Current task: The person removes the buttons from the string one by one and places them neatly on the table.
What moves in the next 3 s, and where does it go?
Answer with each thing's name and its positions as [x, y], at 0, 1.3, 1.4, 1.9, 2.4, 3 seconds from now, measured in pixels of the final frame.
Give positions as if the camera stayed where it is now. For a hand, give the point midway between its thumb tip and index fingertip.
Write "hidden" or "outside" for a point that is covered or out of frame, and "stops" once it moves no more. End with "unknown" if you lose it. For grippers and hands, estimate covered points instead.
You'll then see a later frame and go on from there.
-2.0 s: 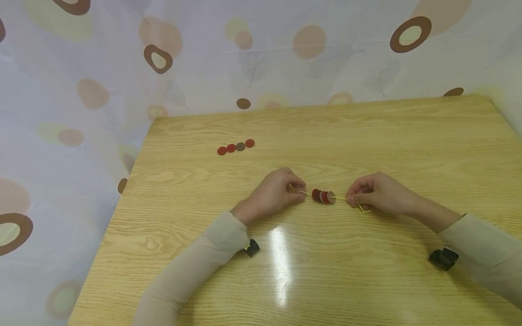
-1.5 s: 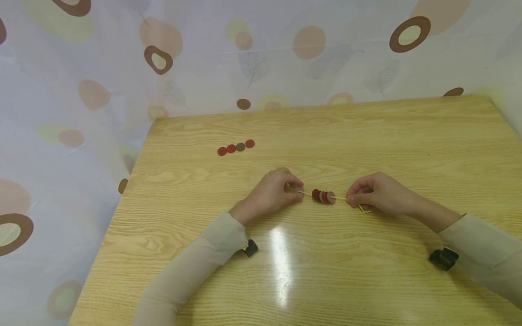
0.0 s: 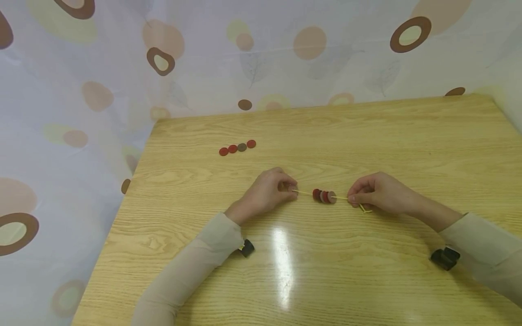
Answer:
pinkish brown button: [292, 189] [286, 188] [285, 188] [282, 187] [279, 186] [277, 184]
left hand: [302, 190] [296, 189] [295, 189] [292, 189] [289, 189] [287, 185]

